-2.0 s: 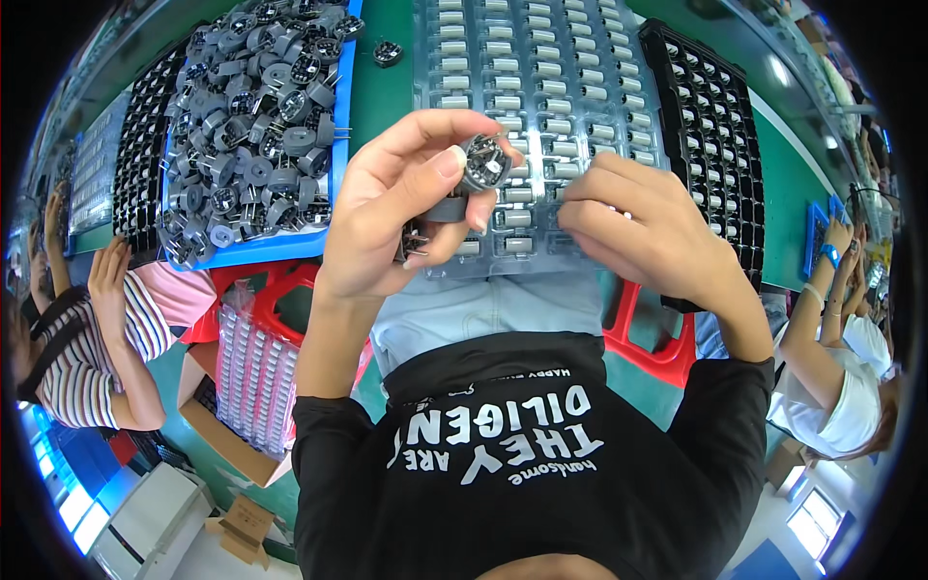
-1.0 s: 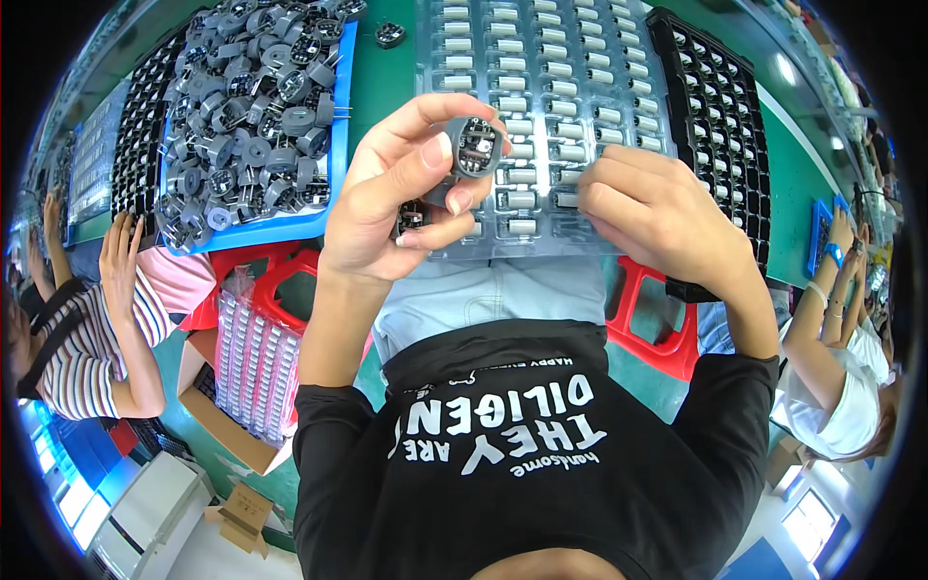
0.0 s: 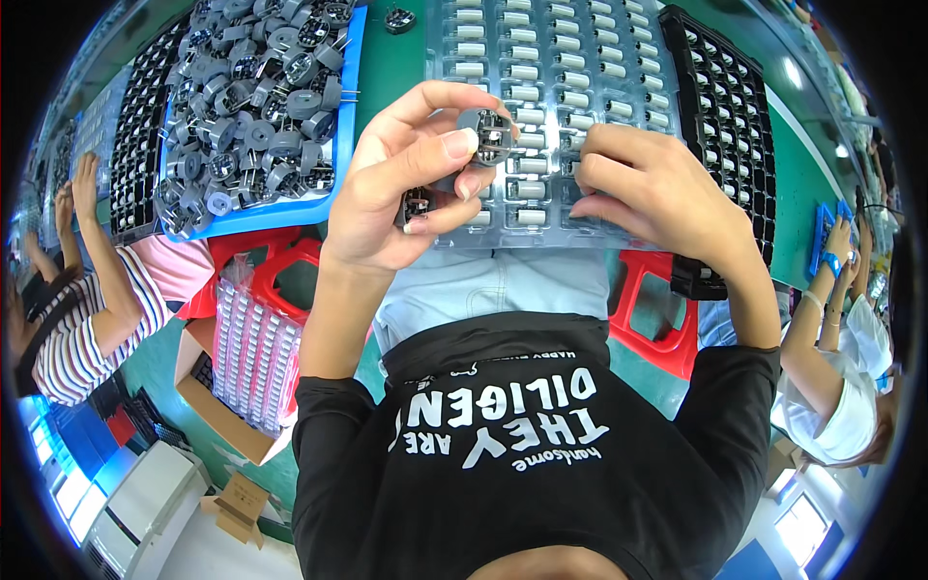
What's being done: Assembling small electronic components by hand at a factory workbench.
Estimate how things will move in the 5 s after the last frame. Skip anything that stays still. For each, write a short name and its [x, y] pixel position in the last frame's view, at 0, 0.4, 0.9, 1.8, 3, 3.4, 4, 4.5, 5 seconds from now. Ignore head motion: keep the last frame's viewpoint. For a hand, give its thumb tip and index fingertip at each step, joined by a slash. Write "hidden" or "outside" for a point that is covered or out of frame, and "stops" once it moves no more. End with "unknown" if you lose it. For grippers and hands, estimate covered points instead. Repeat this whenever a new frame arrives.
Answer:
gray round plug base: [487, 136] [480, 140] [536, 177] [580, 247] [585, 224] [769, 188] hidden hidden hidden
gray round plug base: hidden hidden hidden hidden hidden [547, 379] [510, 328] [516, 328] [474, 317]
gray round plug base: [416, 204] [417, 216] [456, 249] [524, 236] [520, 237] [506, 395] [479, 366] [475, 364] hidden
small silver cylindrical component: hidden [596, 193] [590, 164] [610, 254] [600, 222] [777, 193] hidden hidden hidden
left hand: [454, 137]/[489, 95] [445, 156]/[472, 93] [498, 191]/[524, 119] [540, 306]/[564, 190] [581, 259]/[555, 200] [547, 383]/[556, 367] [518, 317]/[534, 318] [504, 297]/[539, 330] [456, 349]/[489, 289]
right hand: [587, 207]/[595, 181] [601, 207]/[604, 181] [601, 173]/[579, 138] [613, 290]/[643, 296] [609, 251]/[622, 219] [783, 212]/[786, 203] [763, 194]/[758, 174] [595, 231]/[557, 216] [568, 224]/[544, 210]

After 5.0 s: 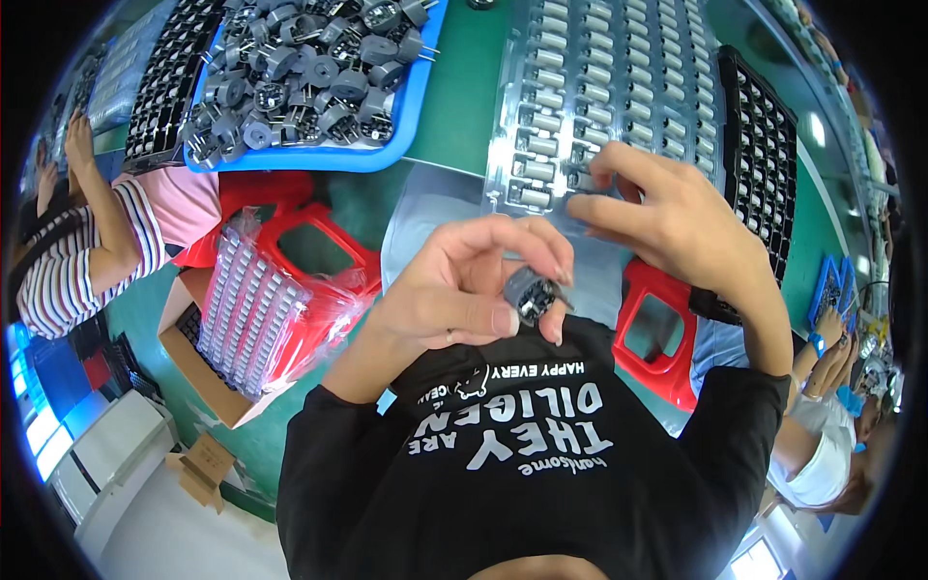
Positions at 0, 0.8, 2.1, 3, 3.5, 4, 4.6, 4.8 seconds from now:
gray round plug base: [531, 294] [535, 229] [561, 254] hidden hidden hidden hidden hidden
gray round plug base: hidden hidden [504, 280] [478, 291] [598, 308] [590, 221] [602, 234] [604, 249]
small silver cylindrical component: [583, 203] [605, 235] [572, 243] hidden hidden hidden hidden hidden
small silver cylindrical component: hidden hidden hidden hidden hidden hidden [657, 249] [634, 257]
left hand: [509, 323]/[548, 269] [520, 255]/[506, 172] [572, 292]/[525, 251] [472, 295]/[486, 274] [601, 348]/[570, 282] [564, 224]/[565, 191] [573, 252]/[604, 185] [580, 265]/[604, 196]
right hand: [615, 225]/[598, 207] [614, 254]/[611, 232] [598, 264]/[604, 249] [773, 252]/[776, 245] [645, 194]/[633, 175] [649, 191]/[650, 175] [654, 261]/[664, 232] [638, 281]/[658, 245]

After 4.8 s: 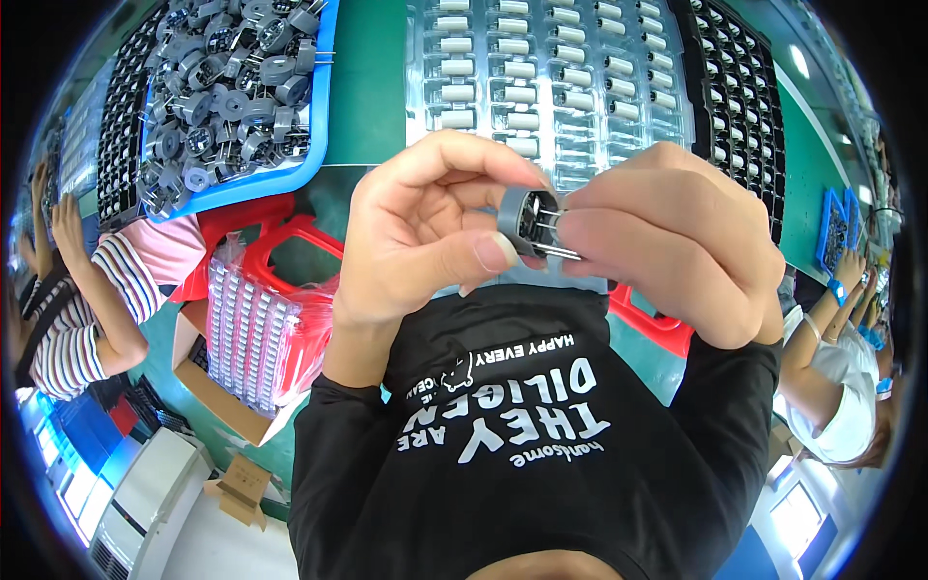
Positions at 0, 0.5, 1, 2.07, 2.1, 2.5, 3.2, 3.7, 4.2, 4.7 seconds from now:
gray round plug base: [528, 222] [532, 229] [636, 167] hidden hidden hidden hidden hidden hidden hidden
gray round plug base: hidden hidden hidden hidden hidden hidden [238, 19] [558, 107] [580, 133] [581, 143]
gray round plug base: hidden hidden hidden hidden hidden hidden [231, 60] [505, 90] [521, 109] [525, 113]
gray round plug base: hidden hidden hidden hidden hidden hidden [227, 95] [341, 97] [507, 134] [509, 140]
small silver cylindrical component: [566, 225] [549, 228] [651, 169] hidden hidden hidden hidden hidden hidden hidden
small silver cylindrical component: hidden hidden hidden hidden hidden hidden hidden [636, 154] [609, 153] [604, 156]
left hand: [500, 246]/[520, 160] [510, 272]/[525, 180] [307, 169]/[268, 132] [237, 74]/[198, 62] [244, 74]/[221, 54] [252, 65]/[232, 63] [192, 13]/outside [529, 113]/[542, 59] [561, 146]/[542, 86] [563, 178]/[544, 92]
right hand: [584, 251]/[585, 207] [587, 258]/[571, 206] [683, 184]/[693, 173] [682, 152]/[671, 130] [673, 148]/[660, 126] [648, 133]/[640, 115] [653, 143]/[653, 125] [632, 181]/[639, 122] [595, 178]/[633, 127] [586, 189]/[626, 135]

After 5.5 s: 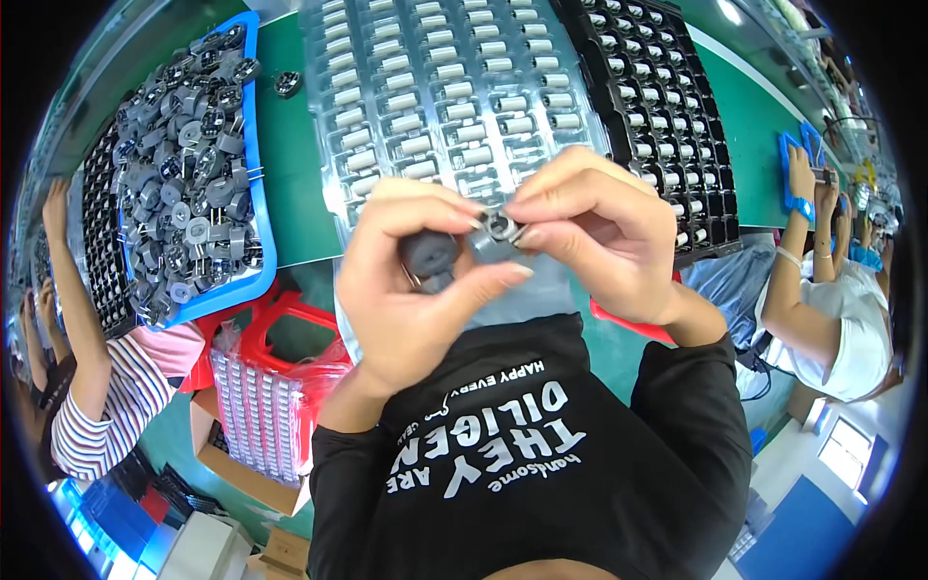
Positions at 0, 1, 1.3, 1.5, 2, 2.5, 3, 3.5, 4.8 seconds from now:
gray round plug base: [428, 252] [455, 328] [449, 356] [452, 348] [454, 329] [464, 348] [424, 260] [434, 258] [453, 281]
gray round plug base: [435, 281] [442, 362] [434, 374] [434, 367] [443, 353] [431, 339] [405, 308] [423, 308] [413, 288]
gray round plug base: hidden hidden hidden hidden [433, 371] [420, 360] [394, 336] [397, 333] [394, 320]
left hand: [521, 274]/[465, 224] [467, 333]/[479, 320] [451, 324]/[466, 332] [450, 326]/[464, 328] [439, 304]/[481, 338] [466, 381]/[519, 331] [366, 261]/[469, 219] [399, 270]/[462, 211] [468, 326]/[443, 246]
right hand: [526, 243]/[520, 216] [721, 212]/[721, 200] [718, 211]/[720, 205] [718, 211]/[719, 204] [670, 164]/[665, 149] [597, 126]/[572, 110] [600, 128]/[571, 109] [599, 128]/[586, 119] [485, 300]/[477, 257]

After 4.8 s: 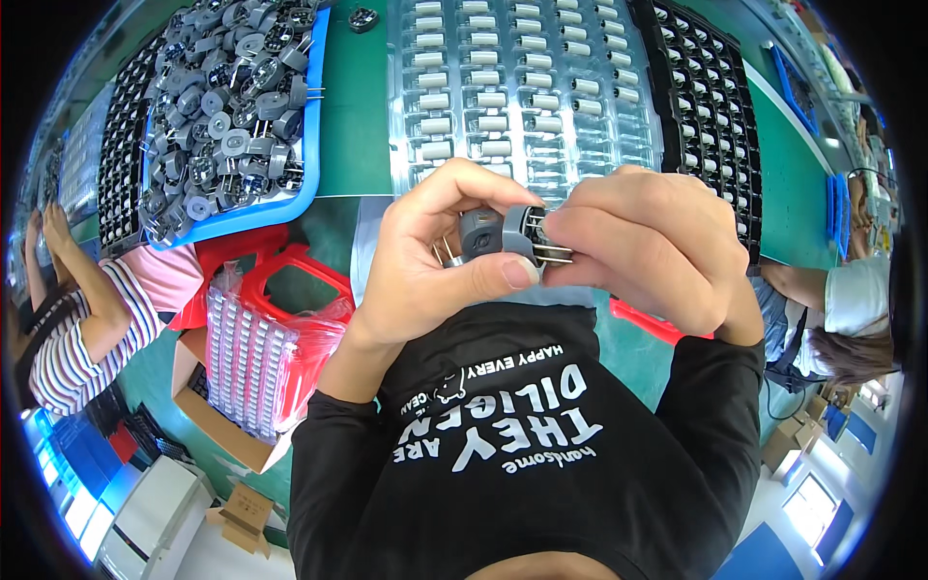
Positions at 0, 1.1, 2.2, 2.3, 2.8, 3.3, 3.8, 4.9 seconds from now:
gray round plug base: [525, 233] [722, 199] hidden hidden hidden hidden hidden hidden
gray round plug base: [481, 232] [512, 305] [495, 320] [504, 319] [479, 357] [389, 257] [360, 237] [412, 254]
gray round plug base: [454, 262] hidden [474, 341] [483, 339] [435, 348] [393, 318] [343, 282] [364, 278]
small silver cylindrical component: [548, 229] [735, 202] hidden hidden hidden hidden hidden hidden
small silver cylindrical component: hidden hidden hidden hidden hidden hidden [450, 200] [430, 242]
left hand: [533, 282]/[520, 197] [525, 320]/[530, 295] [495, 281]/[517, 333] [505, 284]/[528, 331] [464, 386]/[511, 345] [367, 278]/[388, 215] [330, 262]/[327, 224] [435, 299]/[381, 231]
right hand: [551, 260]/[566, 209] [740, 226]/[742, 224] [743, 223]/[748, 211] [686, 198]/[686, 181] [488, 187]/[452, 174] [483, 197]/[455, 183] [480, 215]/[454, 193] [460, 262]/[425, 227]

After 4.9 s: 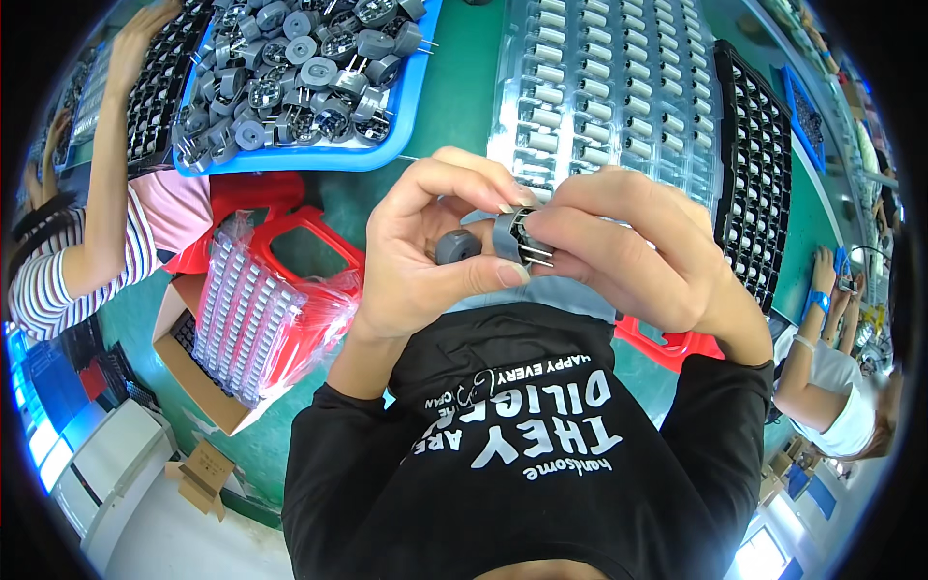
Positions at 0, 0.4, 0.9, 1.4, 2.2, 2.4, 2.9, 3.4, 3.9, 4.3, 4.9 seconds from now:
gray round plug base: [515, 236] [525, 224] [814, 188] hidden hidden hidden hidden hidden hidden hidden hidden
gray round plug base: [457, 249] [462, 261] [515, 300] [556, 335] [559, 246] [504, 197] [508, 177] [539, 192] [558, 202] [571, 223] [583, 225]
small silver cylindrical component: [535, 229] [542, 220] [819, 194] hidden hidden hidden hidden hidden hidden hidden hidden
small silver cylindrical component: hidden hidden hidden hidden hidden hidden hidden [611, 199] [602, 221] [600, 226] [601, 230]
left hand: [524, 286]/[491, 205] [537, 253]/[502, 241] [524, 311]/[529, 290] [552, 354]/[568, 328] [562, 289]/[565, 205] [500, 228]/[509, 155] [477, 189]/[500, 133] [513, 209]/[505, 165] [556, 252]/[518, 200] [575, 268]/[545, 226] [579, 257]/[562, 217]
right hand: [551, 255]/[547, 213] [563, 245]/[563, 216] [819, 202]/[821, 196] [790, 127]/[792, 127] [657, 173]/[651, 155] [628, 210]/[614, 190] [609, 200]/[596, 181] [624, 193]/[619, 171] [604, 238]/[610, 188] stops

